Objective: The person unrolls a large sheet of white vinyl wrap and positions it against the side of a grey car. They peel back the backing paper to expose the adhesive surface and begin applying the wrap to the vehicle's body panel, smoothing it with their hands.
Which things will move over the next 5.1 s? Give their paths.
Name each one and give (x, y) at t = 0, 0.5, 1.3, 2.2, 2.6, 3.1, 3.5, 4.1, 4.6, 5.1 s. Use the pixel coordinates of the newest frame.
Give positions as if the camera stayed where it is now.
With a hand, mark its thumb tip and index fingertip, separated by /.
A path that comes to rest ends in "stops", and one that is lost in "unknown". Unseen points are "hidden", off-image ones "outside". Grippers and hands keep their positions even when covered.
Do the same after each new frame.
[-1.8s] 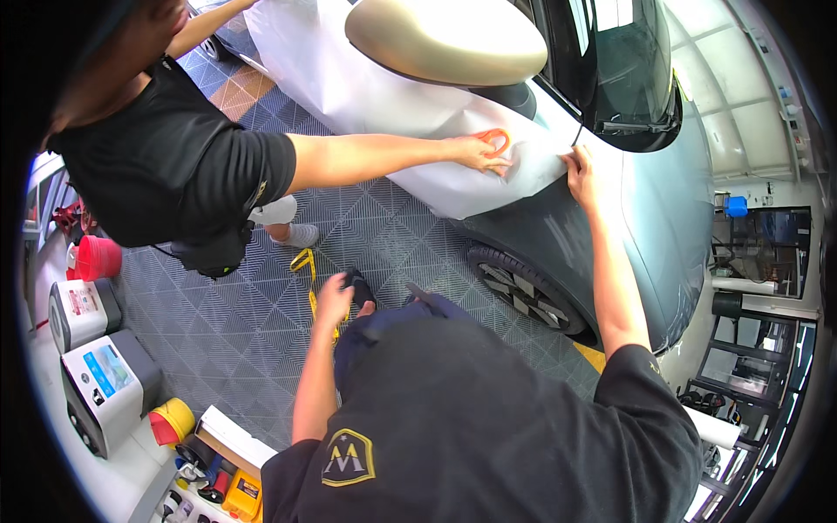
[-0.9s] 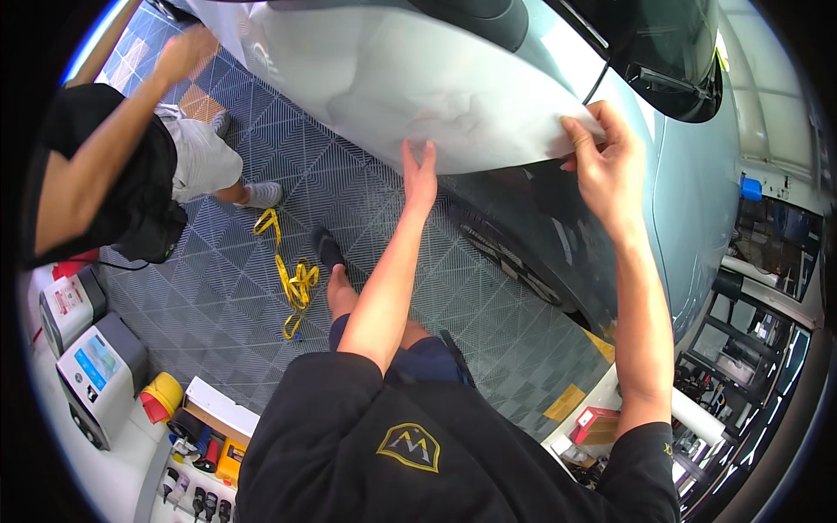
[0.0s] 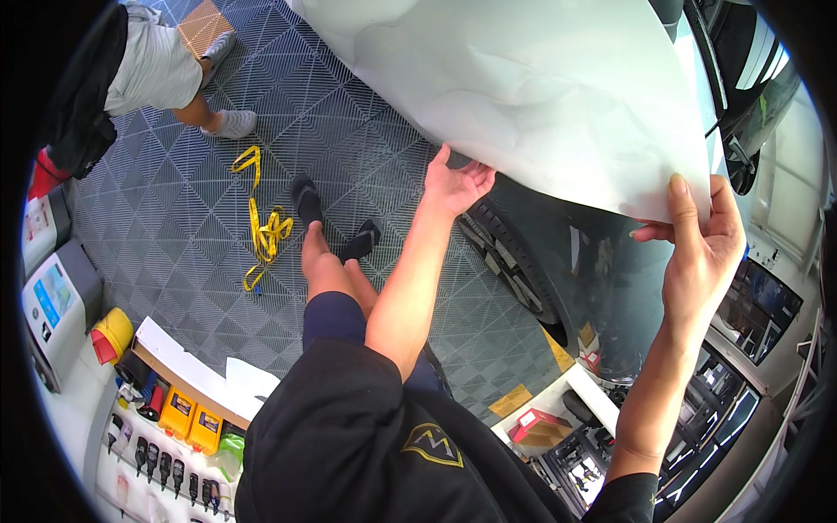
cut piece of white wrap film: (523, 92) (540, 86) (489, 45) outside hidden hidden hidden hidden hidden hidden
left hand: (446, 142)/(484, 156) (447, 140)/(455, 144) (455, 140)/(452, 137) (449, 142)/(445, 154) (272, 251)/(272, 248) (264, 340)/(266, 339) (259, 386)/(262, 387) (273, 401)/(273, 397) outside unknown
right hand: (678, 180)/(676, 172) (693, 151)/(693, 153) (692, 157)/(700, 154) (675, 157)/(681, 159) (549, 346)/(566, 366) (98, 433)/(91, 420) unknown

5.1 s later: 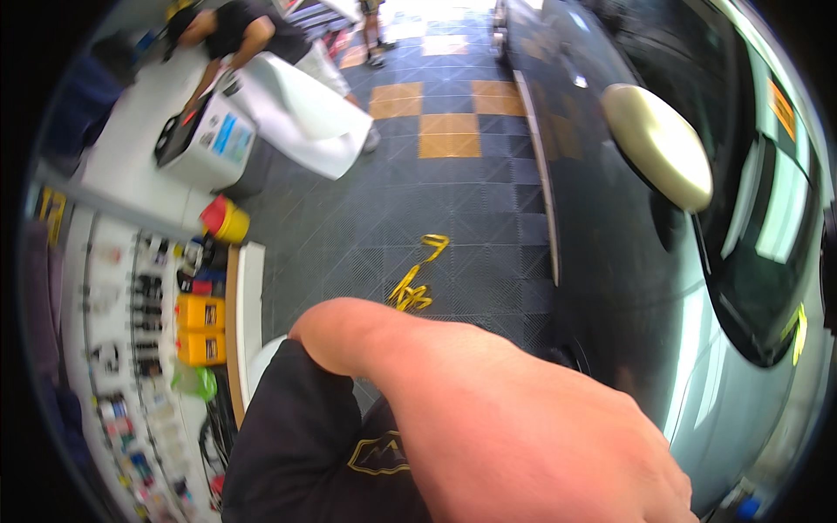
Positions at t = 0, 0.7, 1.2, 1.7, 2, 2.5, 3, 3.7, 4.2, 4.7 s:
left hand: (568, 512)/outside (638, 498)/(675, 481) (456, 300)/(463, 288) (278, 353)/(294, 365) (362, 351)/(366, 343) (344, 349)/(342, 347) (407, 398)/(401, 396) (503, 481)/(496, 472) outside outside
right hand: (550, 377)/(548, 376) (543, 330)/(542, 328) (553, 380)/(550, 380) (479, 362)/(480, 361) (456, 373)/(459, 370) (466, 457)/(462, 457) (495, 483)/(496, 477) outside outside outside

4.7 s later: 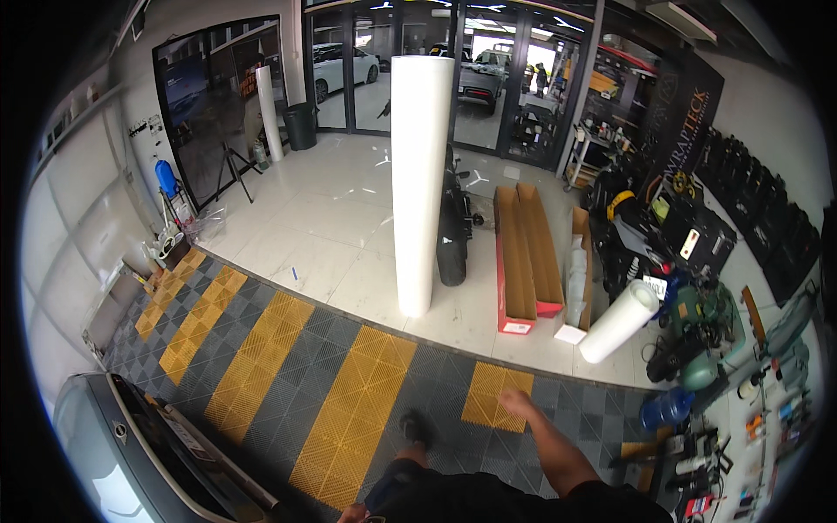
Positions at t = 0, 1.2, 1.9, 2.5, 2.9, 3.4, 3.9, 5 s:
large rolled sheet of white wrap film: (418, 190) (389, 158) (233, 253) outside hidden hidden hidden hidden
left hand: (367, 504)/(368, 504) (458, 429)/(466, 432) (582, 457)/(582, 450) outside outside outside outside unknown
right hand: (499, 397)/(503, 401) (400, 77)/(402, 72) (328, 68)/(361, 51) unknown

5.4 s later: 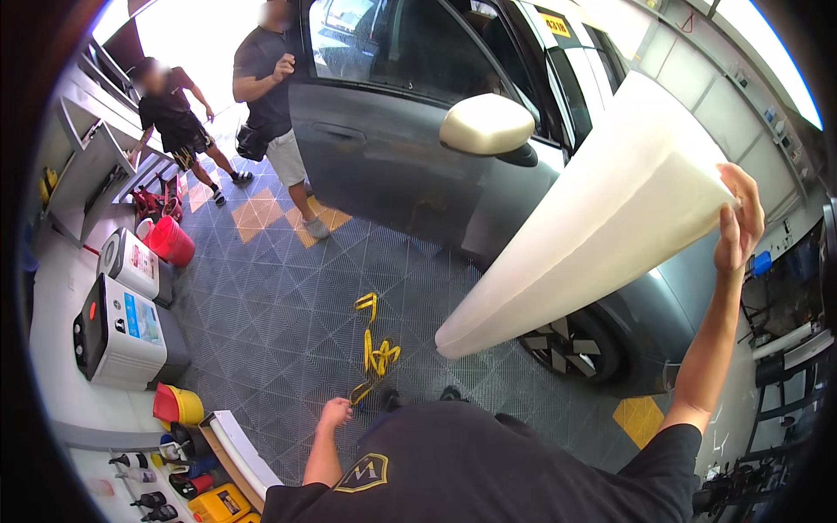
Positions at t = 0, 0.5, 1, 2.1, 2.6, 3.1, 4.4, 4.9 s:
large rolled sheet of white wrap film: (602, 229) (612, 216) (624, 221) (589, 235) (590, 243) (577, 235) hidden (579, 236)
left hand: (347, 404)/(350, 403) (336, 400)/(339, 401) (373, 412)/(374, 412) (344, 419)/(346, 422) (338, 398)/(340, 399) (345, 408)/(346, 410) (351, 416)/(351, 420) (347, 410)/(350, 413)
right hand: (726, 204)/(725, 175) (717, 157)/(716, 178) (745, 200)/(734, 213) (729, 160)/(721, 182) (727, 152)/(719, 177) (724, 151)/(717, 179) unknown

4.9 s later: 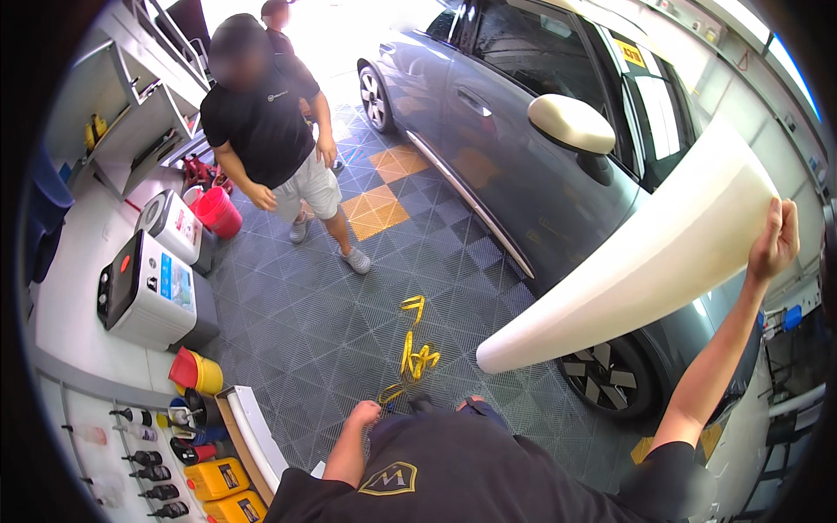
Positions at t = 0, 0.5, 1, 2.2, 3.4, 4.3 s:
large rolled sheet of white wrap film: (654, 261) (673, 248) (691, 226) (698, 242) (606, 194) (748, 309)
left hand: (378, 409)/(381, 412) (402, 385)/(401, 387) (630, 273)/(626, 245) (626, 289)/(618, 293) (327, 108)/(326, 106) (776, 307)/(806, 240)
right hand: (779, 199)/(771, 220) (766, 185)/(766, 205) (757, 182)/(755, 193) (777, 207)/(763, 208) (792, 322)/(802, 292) (799, 345)/(794, 318)

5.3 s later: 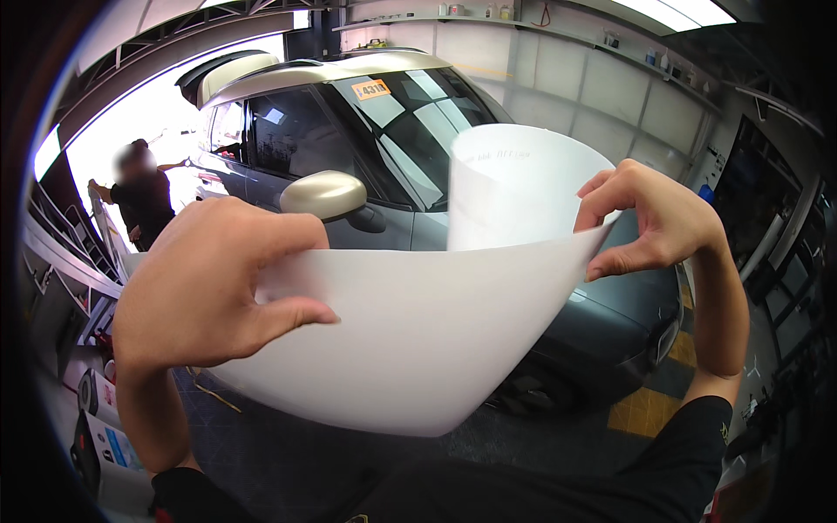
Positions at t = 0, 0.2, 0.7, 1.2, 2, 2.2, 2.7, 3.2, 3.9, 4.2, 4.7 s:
large rolled sheet of white wrap film: (412, 320) (409, 311) (445, 249) (441, 307) hidden hidden hidden hidden hidden hidden hidden
left hand: (321, 305)/(292, 272) (315, 282)/(281, 256) (127, 205)/(118, 188) (76, 217)/(70, 194) unknown
right hand: (590, 276)/(588, 248) (583, 267)/(585, 249) (669, 147)/(670, 125) (706, 157)/(711, 153) unknown

